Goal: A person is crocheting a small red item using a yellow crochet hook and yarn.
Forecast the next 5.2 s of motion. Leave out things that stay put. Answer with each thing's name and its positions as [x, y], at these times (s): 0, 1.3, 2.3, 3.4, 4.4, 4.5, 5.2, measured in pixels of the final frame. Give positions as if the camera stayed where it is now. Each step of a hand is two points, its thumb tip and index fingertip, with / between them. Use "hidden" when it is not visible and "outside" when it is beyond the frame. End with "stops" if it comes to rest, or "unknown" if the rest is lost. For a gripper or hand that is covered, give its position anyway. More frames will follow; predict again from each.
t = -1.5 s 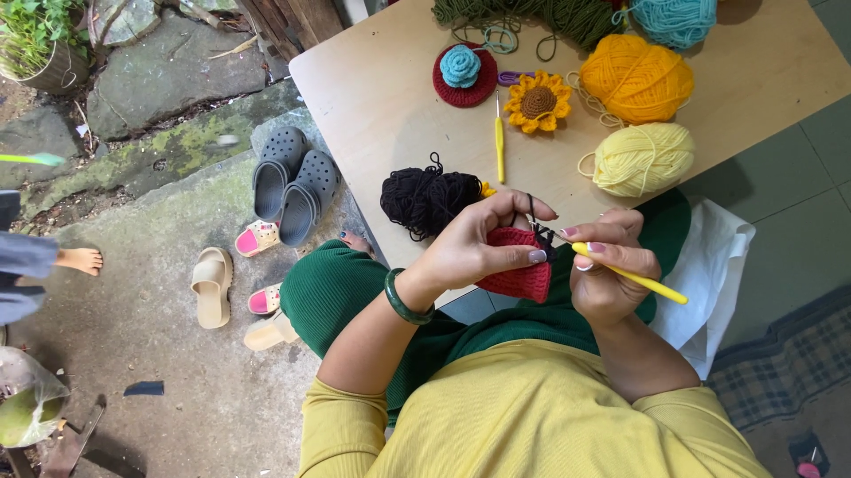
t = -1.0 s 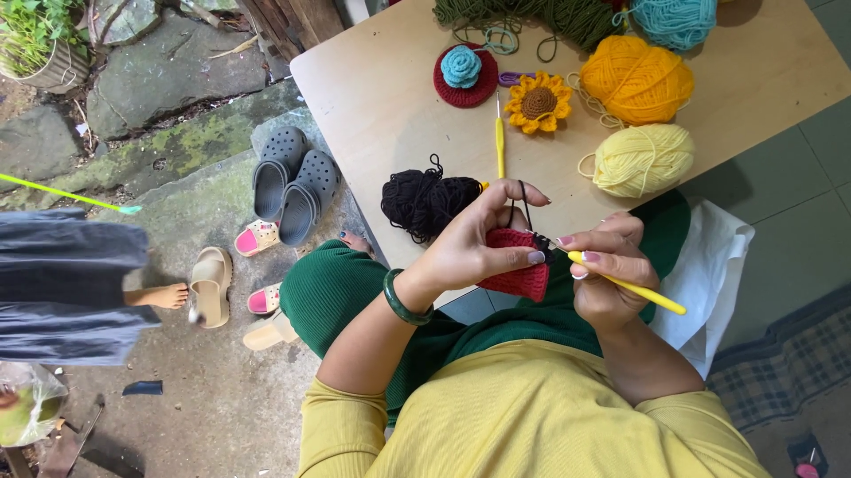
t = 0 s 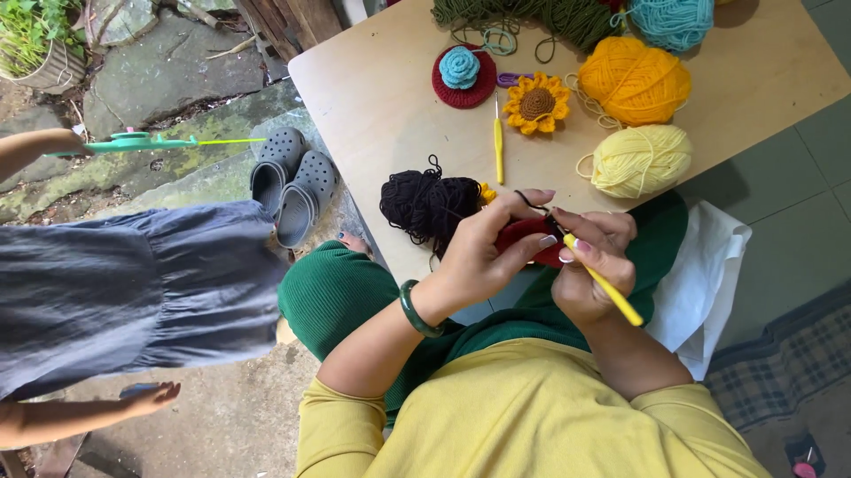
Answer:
yellow crochet hook: [598, 279] [635, 246] [644, 262] [639, 268] [634, 259] [632, 259] [607, 264]
red crochet piece with black edging: [529, 242] [526, 257] [513, 267] [513, 267] [511, 269] [511, 269] [520, 263]
left hand: [550, 238]/[546, 211] [534, 248]/[530, 181] [523, 256]/[544, 200] [528, 261]/[550, 208] [533, 269]/[554, 218] [537, 268]/[554, 214] [544, 259]/[542, 183]
right hand: [560, 254]/[569, 247] [604, 255]/[614, 246] [595, 269]/[607, 269] [591, 272]/[600, 276] [589, 270]/[599, 269] [587, 270]/[598, 269] [580, 265]/[590, 260]

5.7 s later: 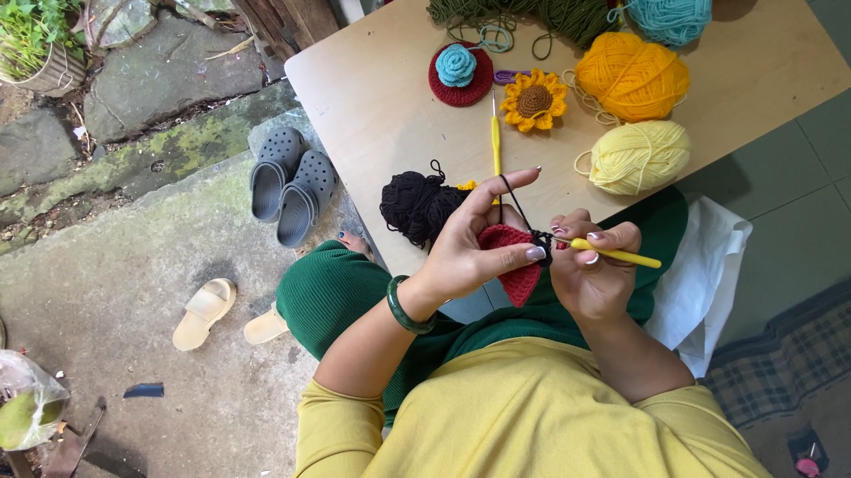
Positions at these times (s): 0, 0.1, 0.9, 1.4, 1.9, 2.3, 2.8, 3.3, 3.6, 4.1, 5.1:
yellow crochet hook: [608, 251] [609, 251] [629, 247] [631, 261] [635, 253] [609, 270] [605, 269] [604, 213] [620, 206] [634, 208] [632, 258]
red crochet piece with black edging: [515, 262] [515, 262] [512, 268] [508, 270] [509, 269] [522, 266] [530, 242] [525, 243] [521, 244] [519, 261] [513, 245]
left hand: [540, 256]/[531, 173] [541, 259]/[532, 173] [539, 265]/[543, 183] [535, 272]/[547, 189] [534, 269]/[550, 195] [547, 260]/[549, 185] [542, 230]/[538, 181] [532, 224]/[523, 163] [529, 226]/[525, 166] [535, 249]/[542, 184] [522, 239]/[531, 192]
right hand: [587, 260]/[594, 250] [588, 260]/[597, 249] [600, 259]/[608, 250] [592, 271]/[602, 265] [597, 266]/[607, 260] [564, 264]/[570, 259] [565, 244]/[561, 250] [583, 223]/[581, 216] [597, 216]/[595, 211] [610, 220]/[610, 214] [569, 254]/[572, 251]

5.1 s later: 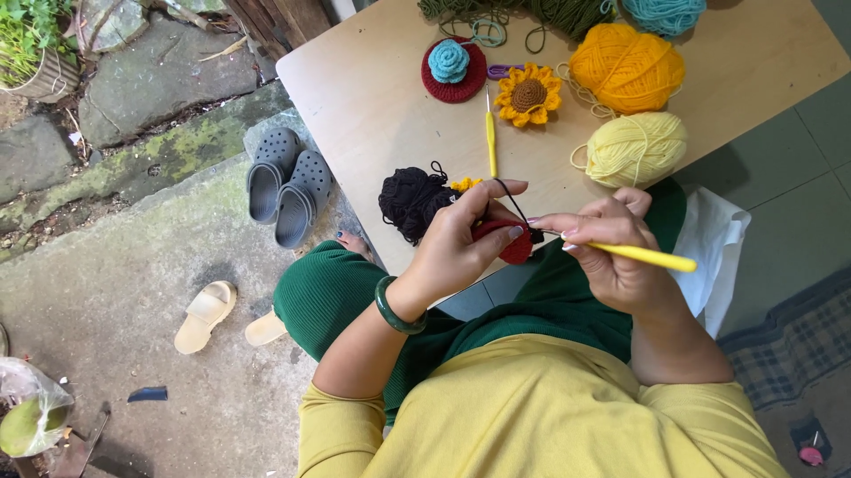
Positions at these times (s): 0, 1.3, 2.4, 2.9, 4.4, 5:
yellow crochet hook: [628, 251] [618, 261] [608, 271] [607, 234] [622, 250] [625, 246]
red crochet piece with black edging: [508, 240] [507, 220] [516, 240] [508, 235] [517, 242] [516, 240]
left hand: [517, 235]/[524, 186] [509, 218]/[518, 169] [533, 233]/[537, 184] [525, 226]/[518, 170] [529, 244]/[532, 180] [528, 243]/[530, 175]
right hand: [564, 249]/[567, 245] [568, 252]/[569, 247] [568, 251]/[563, 257] [572, 231]/[575, 236] [579, 248]/[583, 249] [583, 241]/[587, 242]

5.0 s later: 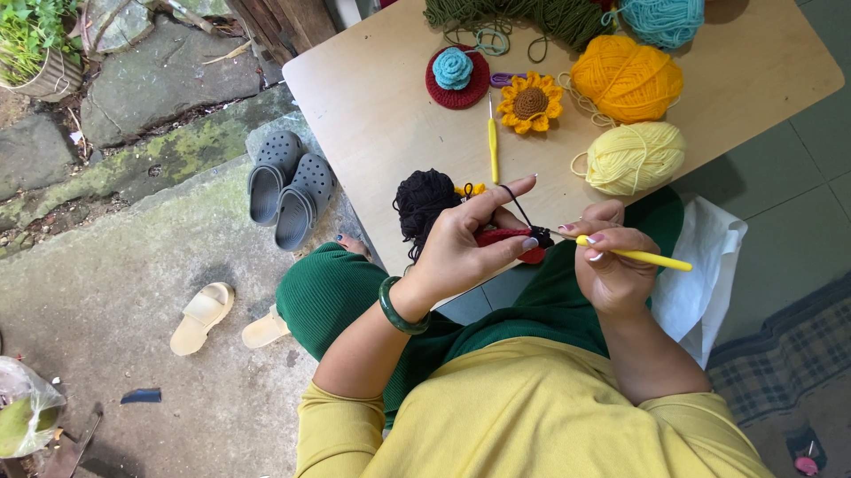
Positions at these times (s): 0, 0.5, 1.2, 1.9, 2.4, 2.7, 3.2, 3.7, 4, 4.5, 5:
yellow crochet hook: [625, 252] [642, 253] [642, 260] [647, 241] [616, 247] [615, 250] [569, 288] [612, 259] [617, 260] [629, 250] [624, 217]
left hand: [531, 248]/[534, 181] [532, 254]/[542, 193] [529, 259]/[543, 202] [530, 254]/[543, 201] [537, 255]/[545, 202] [543, 247]/[548, 201] [553, 245]/[547, 189] [536, 234]/[533, 178] [534, 237]/[533, 183] [527, 240]/[534, 193] [522, 250]/[542, 212]
right hand: [584, 247]/[588, 248] [594, 250]/[595, 254] [595, 254]/[593, 264] [609, 245]/[609, 249] [580, 243]/[582, 245] [577, 245]/[576, 248] [543, 253]/[535, 264] [581, 240]/[572, 247] [581, 243]/[576, 248] [592, 243]/[590, 246] [611, 224]/[601, 221]

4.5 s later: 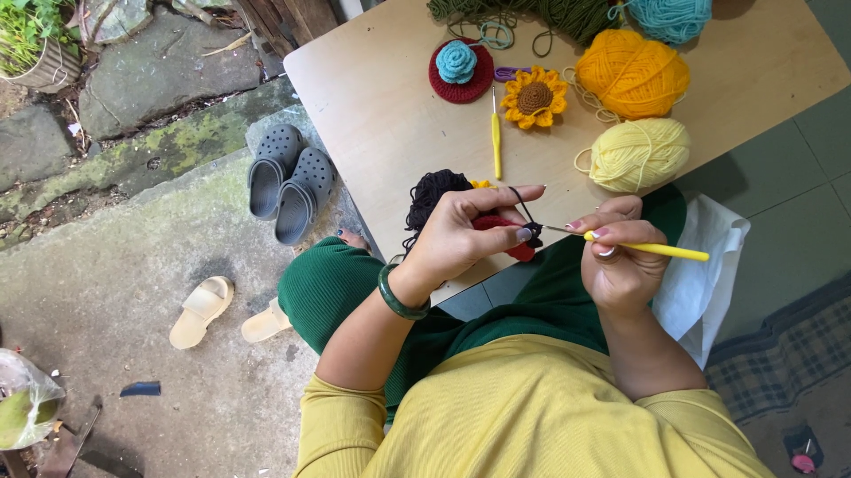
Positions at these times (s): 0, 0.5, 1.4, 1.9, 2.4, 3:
yellow crochet hook: [633, 246] [628, 212] [621, 195] [610, 188] [606, 203] [601, 200]
red crochet piece with black edging: [507, 236] [508, 239] [528, 238] [521, 235] [519, 229] [526, 230]
left hand: [530, 235]/[538, 187] [525, 245]/[546, 206] [534, 237]/[542, 170] [531, 233]/[533, 163] [529, 211]/[528, 159] [527, 209]/[530, 170]
right hand: [596, 239]/[593, 242] [614, 220]/[604, 217] [590, 192]/[582, 188] [582, 186]/[574, 180] [562, 195]/[557, 189] [570, 195]/[573, 191]

